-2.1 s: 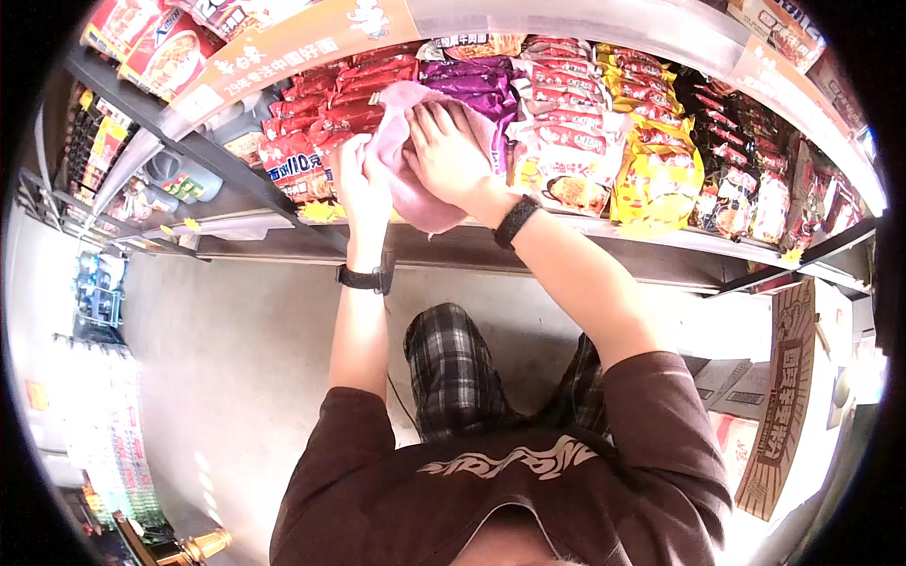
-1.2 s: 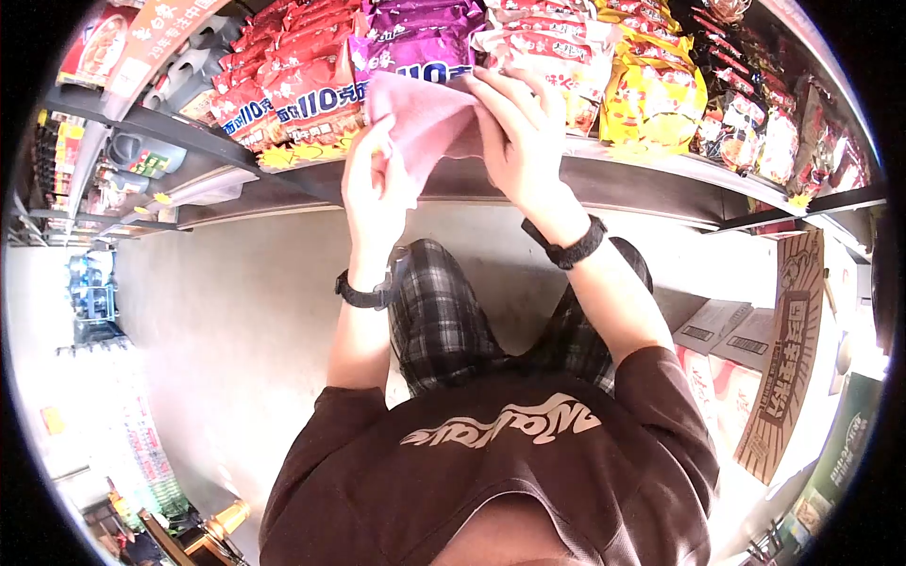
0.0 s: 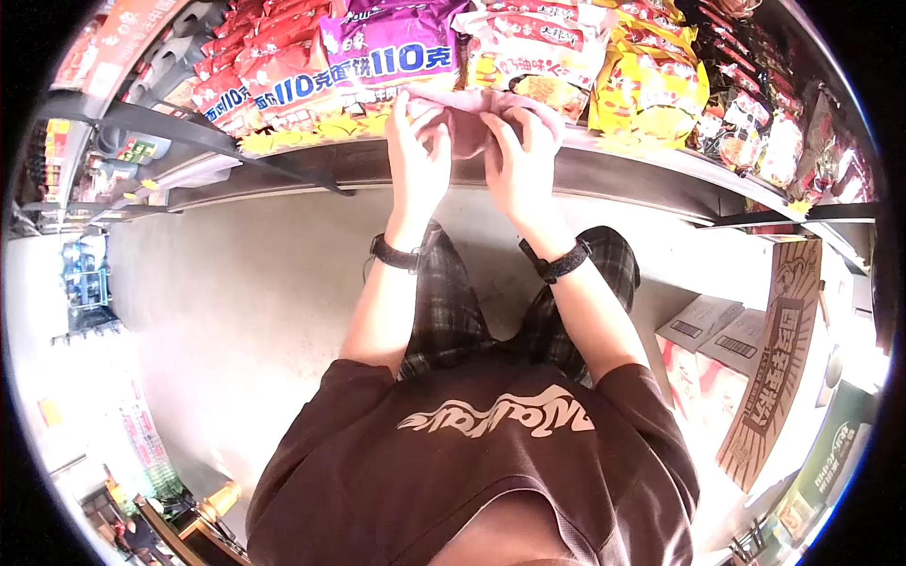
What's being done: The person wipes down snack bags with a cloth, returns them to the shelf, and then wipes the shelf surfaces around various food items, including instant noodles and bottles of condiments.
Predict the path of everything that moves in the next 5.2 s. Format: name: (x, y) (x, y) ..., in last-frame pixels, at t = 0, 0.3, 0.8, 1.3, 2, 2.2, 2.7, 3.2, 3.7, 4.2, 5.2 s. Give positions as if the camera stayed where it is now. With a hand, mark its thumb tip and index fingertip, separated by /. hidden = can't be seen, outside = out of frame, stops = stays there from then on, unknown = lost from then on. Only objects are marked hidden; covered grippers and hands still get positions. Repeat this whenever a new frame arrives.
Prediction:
pink cleaning cloth: (473, 116) (480, 115) (493, 117) (487, 122) (513, 115) (522, 119) (635, 129) (628, 126) (628, 126) (663, 113) (554, 123)
left hand: (441, 125)/(402, 88) (452, 131)/(412, 87) (462, 115)/(398, 79) (453, 132)/(409, 97) (492, 137)/(508, 103) (498, 128)/(511, 114) (612, 158)/(632, 129) (603, 149)/(621, 111) (605, 160)/(625, 118) (639, 131)/(665, 98) (523, 142)/(539, 101)
right hand: (492, 141)/(485, 113) (509, 138)/(506, 103) (517, 142)/(516, 97) (518, 138)/(520, 106) (530, 135)/(524, 118) (536, 154)/(537, 138) (642, 148)/(653, 130) (633, 142)/(650, 119) (633, 142)/(653, 120) (664, 115)/(701, 102) (603, 124)/(604, 107)

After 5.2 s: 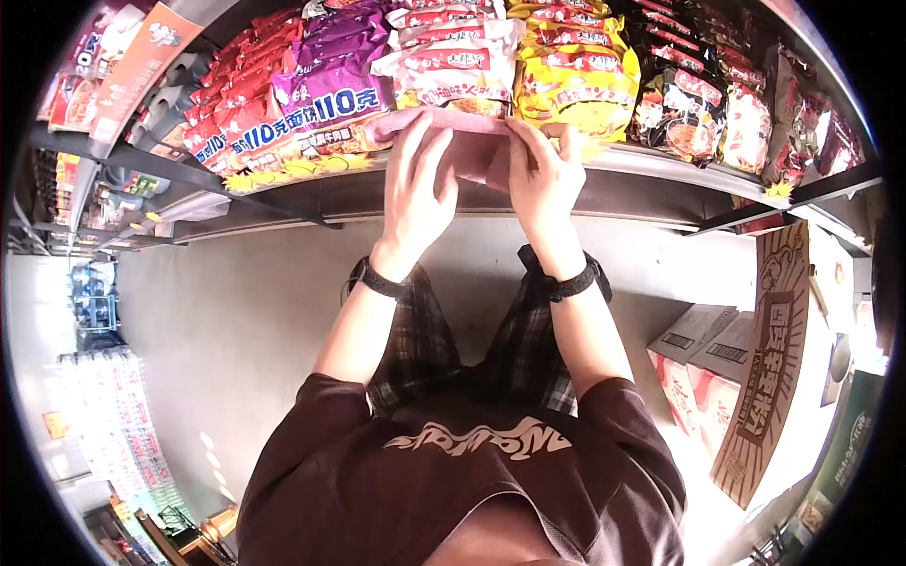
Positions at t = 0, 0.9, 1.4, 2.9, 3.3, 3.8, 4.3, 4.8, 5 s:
pink cleaning cloth: (467, 141) (436, 144) (607, 141) (457, 133) (413, 153) (429, 172) (421, 142) (371, 135) (351, 126)
left hand: (446, 165)/(447, 124) (407, 162)/(410, 149) (588, 167)/(600, 158) (402, 135)/(411, 118) (360, 137)/(365, 122) (382, 167)/(384, 164) (405, 165)/(392, 127) (362, 146)/(341, 113) (345, 131)/(317, 98)
right hand: (518, 135)/(514, 117) (464, 172)/(448, 145) (617, 166)/(645, 144) (508, 156)/(507, 124) (448, 137)/(470, 129) (481, 134)/(487, 117) (456, 139)/(455, 112) (409, 145)/(393, 115) (378, 138)/(357, 103)

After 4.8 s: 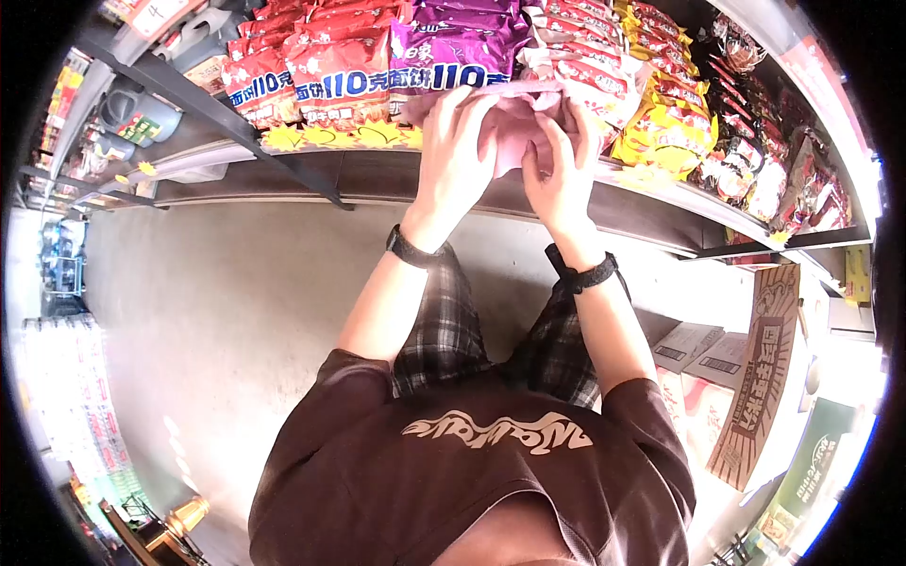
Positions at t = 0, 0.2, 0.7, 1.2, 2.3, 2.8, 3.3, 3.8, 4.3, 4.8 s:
pink cleaning cloth: (507, 122) (478, 105) (456, 106) (377, 94) (385, 67) outside outside outside hidden hidden
left hand: (489, 129)/(492, 90) (465, 108)/(454, 63) (432, 104)/(424, 76) (360, 91)/(351, 63) (322, 55)/(322, 45) unknown
right hand: (534, 143)/(539, 111) (497, 125)/(497, 85) (485, 127)/(483, 88) (401, 122)/(389, 72) (435, 102)/(423, 40) unknown

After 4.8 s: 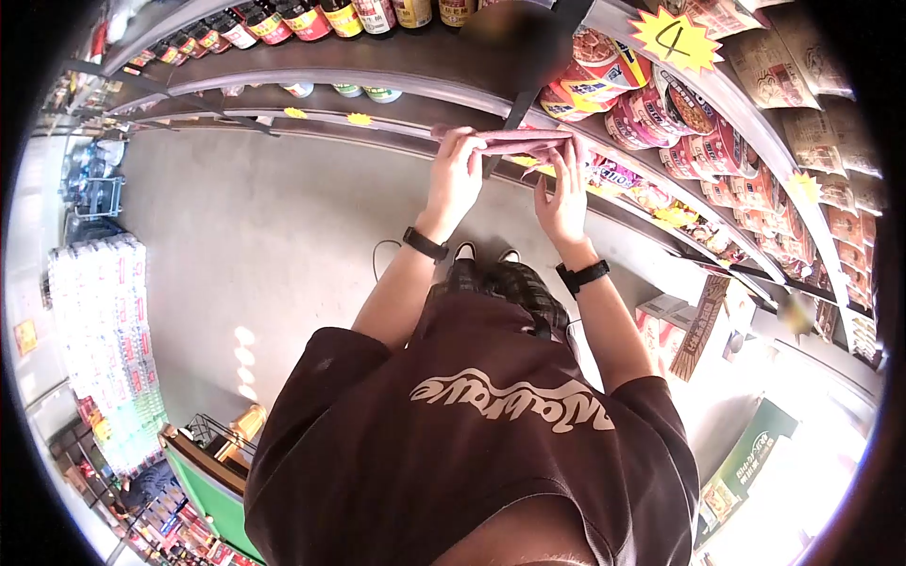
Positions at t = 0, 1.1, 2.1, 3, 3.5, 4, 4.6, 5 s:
pink cleaning cloth: (510, 141) (449, 85) (394, 68) (450, 71) (455, 73) (459, 72) stops
left hand: (479, 145)/(480, 138) (436, 103)/(443, 72) (382, 66)/(380, 54) (417, 19)/outside (421, 17)/outside (423, 20)/outside (430, 16)/outside (432, 9)/(412, 0)
right hand: (546, 175)/(552, 144) (463, 105)/(463, 74) (401, 80)/(414, 57) (442, 86)/(447, 69) (459, 83)/(468, 66) (448, 73)/(477, 50) (459, 74)/(467, 50) (462, 73)/(476, 51)

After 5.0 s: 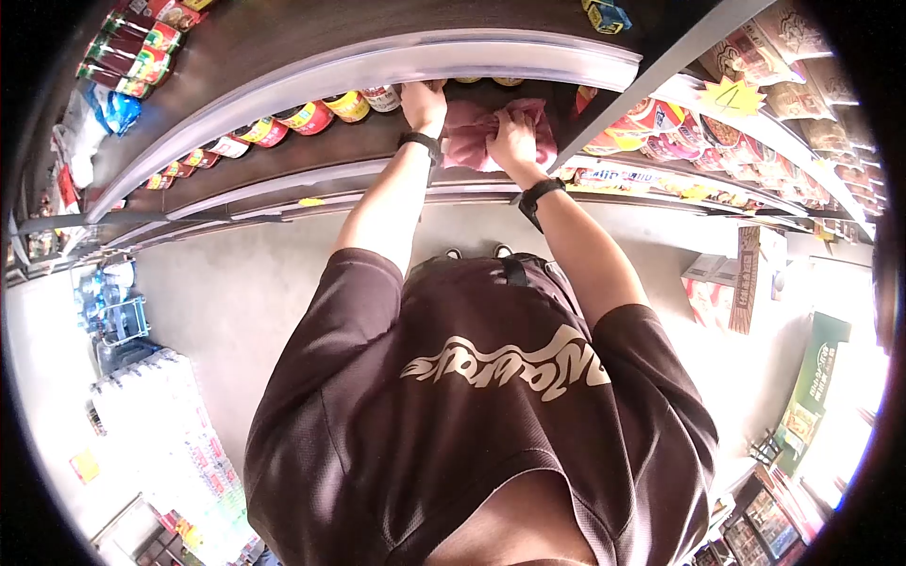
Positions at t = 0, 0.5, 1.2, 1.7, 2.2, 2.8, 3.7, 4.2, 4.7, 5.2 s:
pink cleaning cloth: (493, 134) (498, 136) (497, 134) (498, 135) (497, 135) (495, 135) (428, 142) (415, 147) (409, 158) (382, 196)
left hand: (439, 70)/(412, 65) (436, 76)/(409, 65) (464, 31)/(460, 26) (462, 31)/(458, 28) (450, 33)/(446, 29) (444, 43)/(438, 41) (403, 163)/(400, 152) (384, 162)/(383, 152) (374, 163)/(377, 154) (360, 213)/(355, 201)
right hand: (490, 132)/(497, 104) (500, 138)/(503, 120) (498, 137)/(497, 116) (496, 139)/(497, 119) (495, 139)/(496, 119) (494, 140)/(494, 119) (418, 150)/(430, 123) (414, 152)/(412, 138) (407, 167)/(400, 154) (391, 207)/(381, 197)

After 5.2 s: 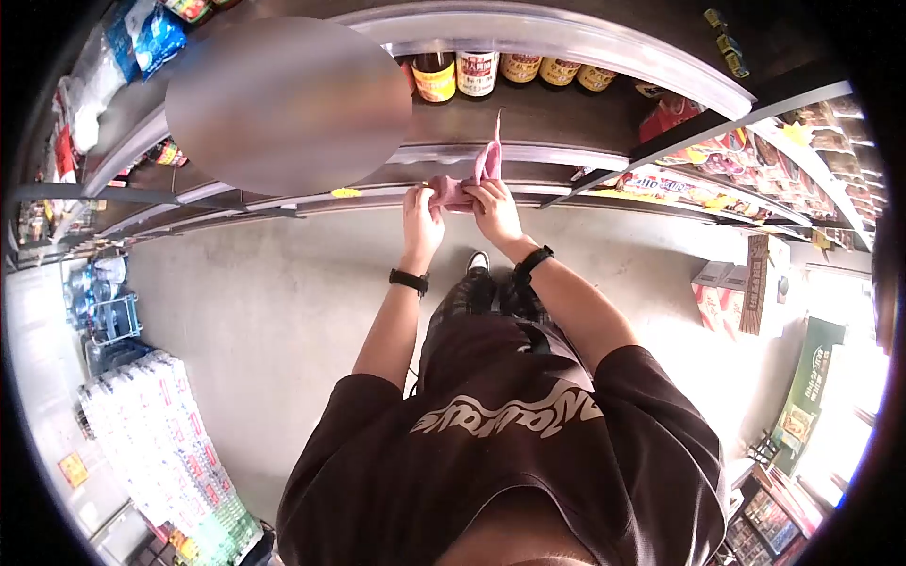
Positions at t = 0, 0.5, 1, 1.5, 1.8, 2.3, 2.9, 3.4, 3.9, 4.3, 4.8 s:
pink cleaning cloth: (464, 184) (507, 242) (510, 194) (516, 165) (522, 167) (538, 178) (525, 178) (504, 173) stops
left hand: (434, 202)/(432, 188) (488, 258)/(486, 250) (484, 203)/(487, 195) (500, 176)/(501, 160) (504, 176)/(507, 163) (524, 182)/(525, 175) (508, 183)/(503, 181) (482, 183)/(485, 173) (498, 185)/(493, 180) (500, 195)/(496, 160) (496, 193)/(499, 162)
right hand: (476, 197)/(467, 185) (517, 247)/(513, 234) (518, 204)/(518, 192) (505, 172)/(515, 156) (509, 174)/(517, 154) (535, 179)/(539, 171) (511, 184)/(514, 166) (490, 191)/(502, 157) (505, 181)/(507, 163) (499, 191)/(507, 156) (500, 193)/(507, 156)

